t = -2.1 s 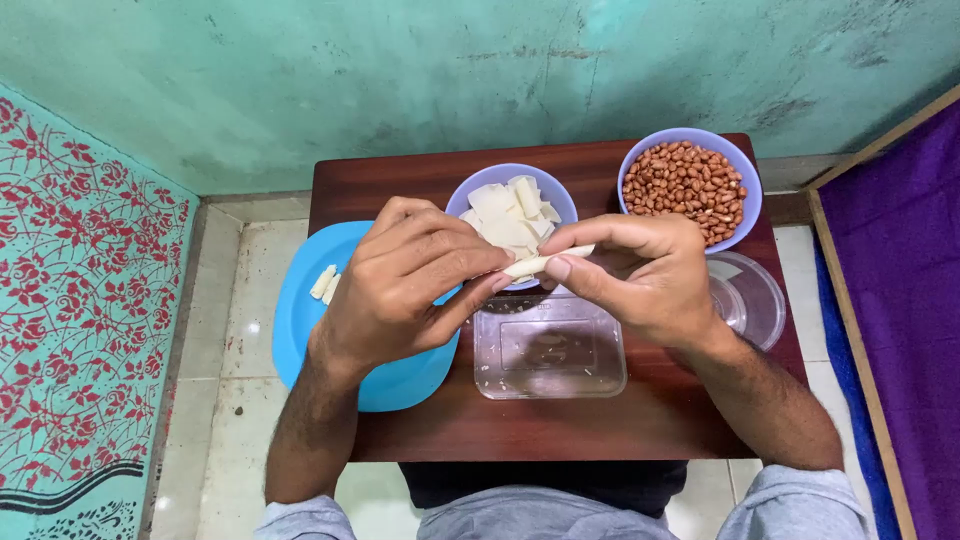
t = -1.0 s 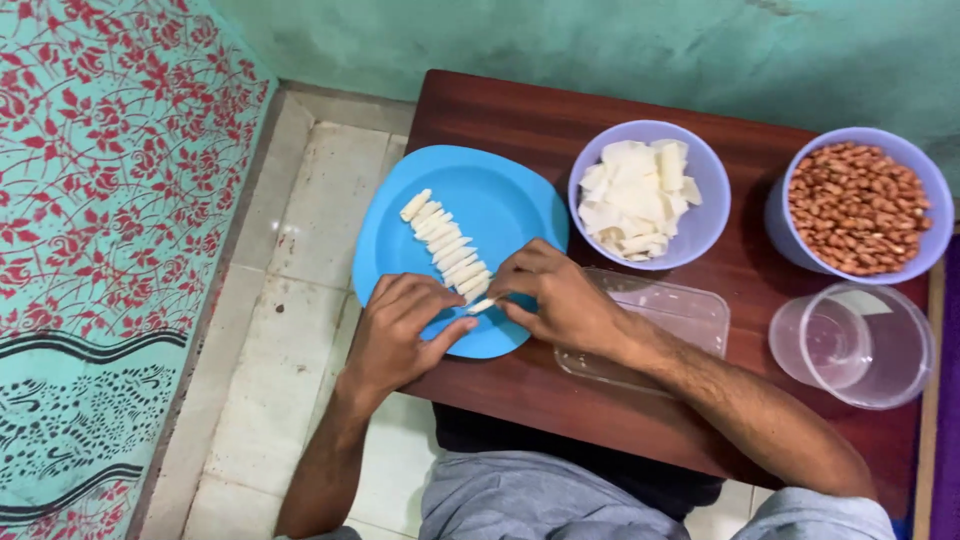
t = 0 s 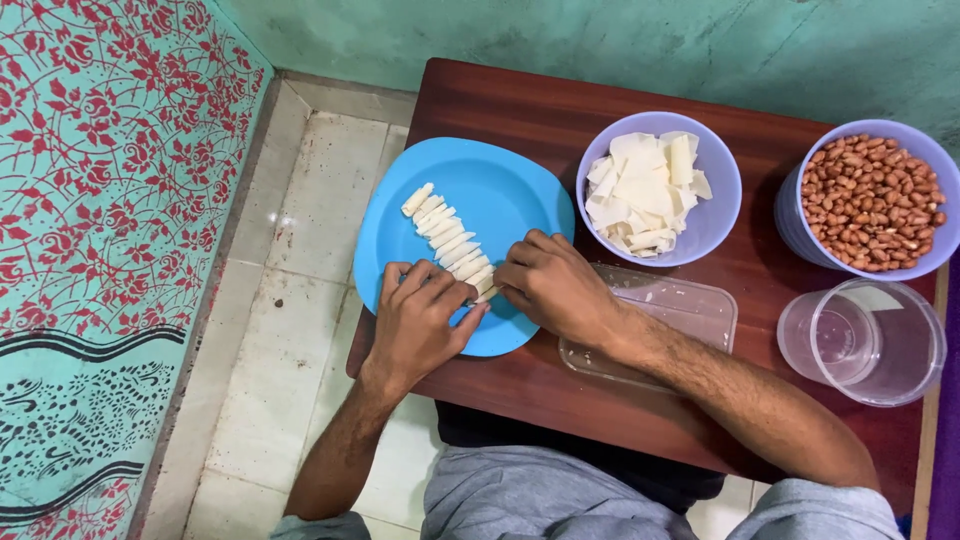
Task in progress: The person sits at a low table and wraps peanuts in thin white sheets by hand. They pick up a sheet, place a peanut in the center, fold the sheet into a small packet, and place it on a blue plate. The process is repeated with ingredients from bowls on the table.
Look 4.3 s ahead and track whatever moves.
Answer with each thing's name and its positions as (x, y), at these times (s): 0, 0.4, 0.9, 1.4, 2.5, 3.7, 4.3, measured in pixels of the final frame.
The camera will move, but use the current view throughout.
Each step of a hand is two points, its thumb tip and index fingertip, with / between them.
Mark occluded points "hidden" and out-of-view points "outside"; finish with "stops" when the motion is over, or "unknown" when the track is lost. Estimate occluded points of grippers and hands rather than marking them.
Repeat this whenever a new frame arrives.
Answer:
thin white square sheet: hidden hidden hidden (680, 194) (726, 254) (713, 314) (717, 329)
left hand: (478, 298)/(472, 299) (488, 298)/(486, 298) (607, 234)/(604, 224) (636, 210)/(650, 183) (704, 285)/(731, 233) (684, 298)/(685, 283) (713, 308)/(722, 303)
right hand: (503, 286)/(510, 287) (510, 295)/(510, 295) (683, 225)/(694, 204) (693, 188)/(694, 184) (751, 273)/(741, 263) (716, 317)/(715, 262) (710, 314)/(706, 298)

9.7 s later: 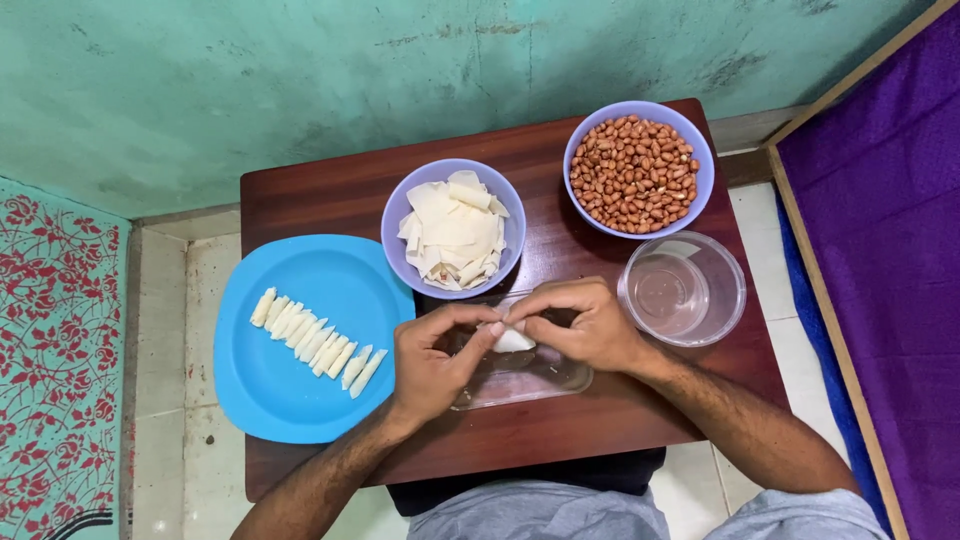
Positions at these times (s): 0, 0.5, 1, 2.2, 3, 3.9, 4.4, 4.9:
right hand: (515, 324)/(505, 318) (513, 324)/(507, 321) (526, 319)/(518, 317) (521, 319)/(512, 311) (515, 320)/(508, 311) (508, 332)/(503, 296) (510, 322)/(507, 317) (519, 318)/(511, 317)

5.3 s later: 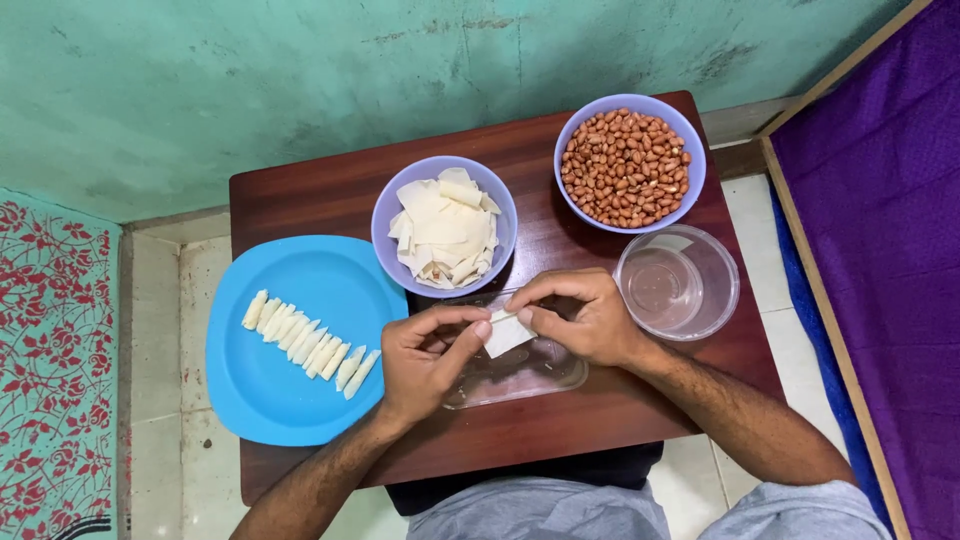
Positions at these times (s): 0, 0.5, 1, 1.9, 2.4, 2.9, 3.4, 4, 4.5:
right hand: (516, 311)/(507, 307) (509, 328)/(504, 286) (504, 327)/(499, 320) (510, 329)/(499, 318) (507, 307)/(502, 301) (500, 319)/(501, 304) (506, 315)/(499, 309) (502, 326)/(499, 309) (509, 301)/(500, 297)

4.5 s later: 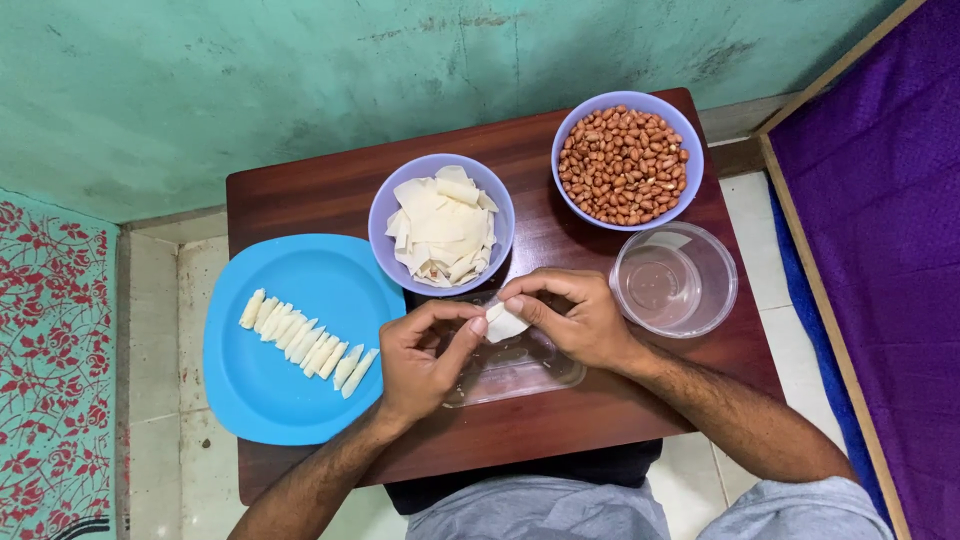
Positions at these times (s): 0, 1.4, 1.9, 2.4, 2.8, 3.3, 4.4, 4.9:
thin white square sheet: (504, 322) (505, 328) (504, 358) (504, 358) (506, 349) (510, 344) (517, 330) (517, 330)
left hand: (483, 319)/(483, 311) (486, 333)/(485, 316) (482, 351)/(480, 325) (490, 376)/(496, 366) (494, 378)/(498, 361) (500, 379)/(506, 360) (606, 200)/(609, 186) (600, 195)/(611, 180)
right hand: (506, 298)/(497, 295) (509, 304)/(502, 298) (492, 340)/(481, 324) (521, 365)/(524, 353) (527, 348)/(526, 343) (529, 347)/(527, 347) (656, 183)/(644, 179) (644, 190)/(640, 183)

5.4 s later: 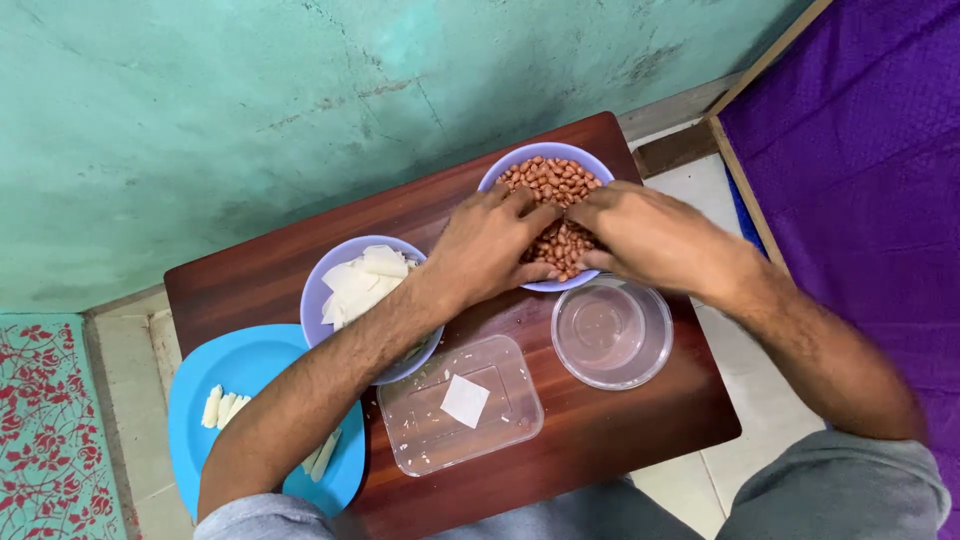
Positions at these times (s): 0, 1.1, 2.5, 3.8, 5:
reddish-brown peanut: hidden hidden hidden (564, 213) (542, 214)
left hand: (552, 274)/(552, 216) (515, 253)/(518, 204) (521, 249)/(526, 217) (523, 264)/(525, 238) (468, 411)/(471, 410)
right hand: (583, 264)/(577, 229) (580, 219)/(568, 212) (560, 244)/(553, 235) (573, 215)/(569, 212) (549, 220)/(545, 214)

